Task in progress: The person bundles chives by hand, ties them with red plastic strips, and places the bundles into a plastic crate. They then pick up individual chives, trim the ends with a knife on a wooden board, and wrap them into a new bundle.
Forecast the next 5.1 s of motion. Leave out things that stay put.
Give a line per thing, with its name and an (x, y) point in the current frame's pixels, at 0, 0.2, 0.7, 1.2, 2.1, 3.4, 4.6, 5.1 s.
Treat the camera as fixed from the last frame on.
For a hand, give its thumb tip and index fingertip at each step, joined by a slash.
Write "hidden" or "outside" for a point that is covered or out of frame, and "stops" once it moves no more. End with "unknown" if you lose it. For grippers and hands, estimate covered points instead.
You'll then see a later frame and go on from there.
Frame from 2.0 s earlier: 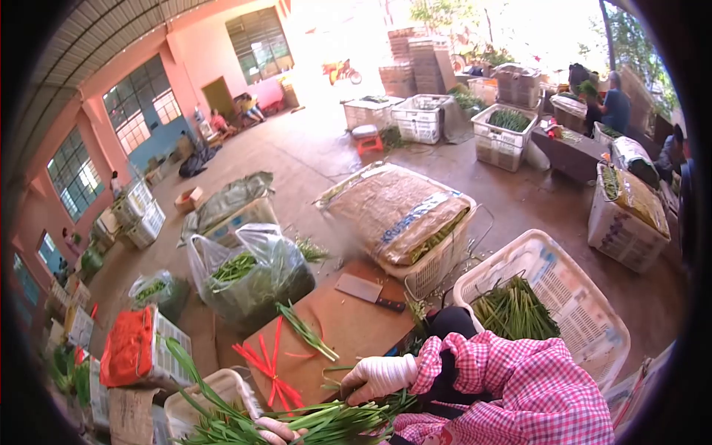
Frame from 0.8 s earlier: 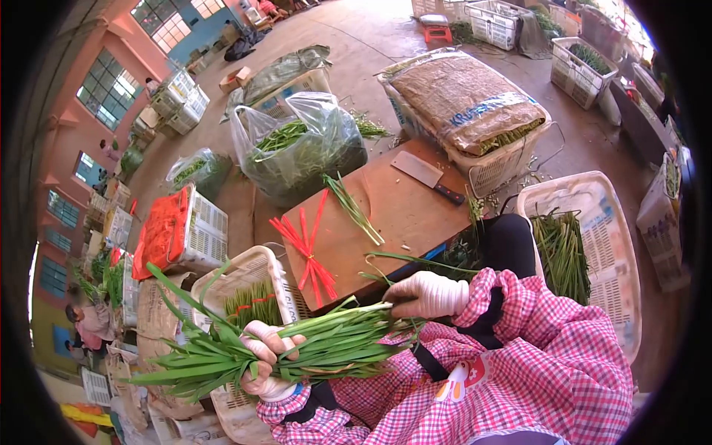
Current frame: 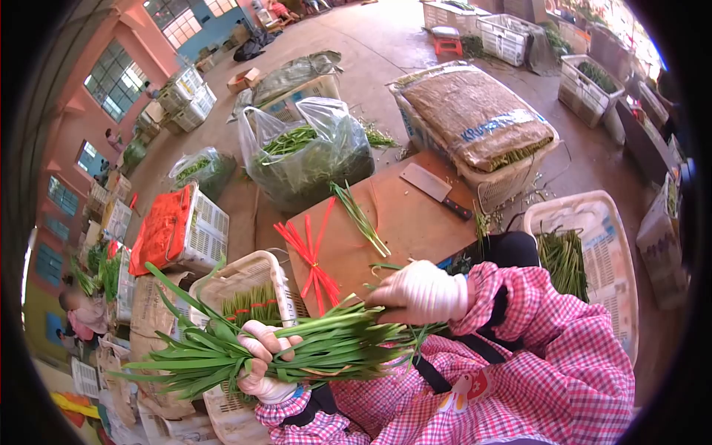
large bunch of green chives: (284, 350) (276, 345) (278, 332) (282, 314) (288, 322) (315, 320) (295, 318) (285, 327)
single chive stalk: hidden (317, 290) (373, 206) (341, 156) hidden hidden hidden hidden
left hand: (258, 362)/(264, 357) (240, 351)/(252, 345) (225, 337)/(234, 335) (236, 322)/(243, 318) (222, 360)/(224, 350) (254, 316)/(258, 309) (225, 345)/(235, 343) (208, 358)/(218, 350)
right hand: (386, 320)/(379, 302) (379, 272)/(381, 262) (380, 233)/(379, 227) (362, 205)/(358, 185) (413, 357)/(405, 344) (433, 326)/(427, 319) (443, 360)/(437, 358) (435, 325)/(425, 319)

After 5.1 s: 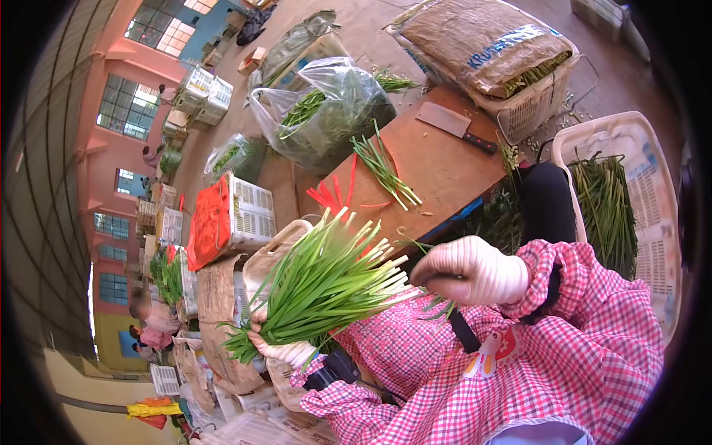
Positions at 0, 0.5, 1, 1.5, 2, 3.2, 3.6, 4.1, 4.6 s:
large bunch of green chives: (314, 291) (322, 291) (312, 290) (314, 299) (310, 301) (309, 313) (310, 313) (310, 308) (314, 316)
left hand: (248, 331)/(254, 323) (246, 332)/(252, 321) (240, 323)/(245, 312) (243, 334)/(245, 323) (240, 339)/(245, 329) (240, 347)/(251, 345) (243, 348)/(254, 346) (245, 346)/(256, 343) (243, 351)/(255, 349)
right hand: (433, 285)/(422, 279) (407, 268)/(396, 255) (513, 259)/(509, 249) (403, 257)/(400, 243) (452, 261)/(452, 251) (439, 271)/(435, 262) (403, 299)/(403, 299) (467, 285)/(465, 285) (388, 257)/(379, 260)

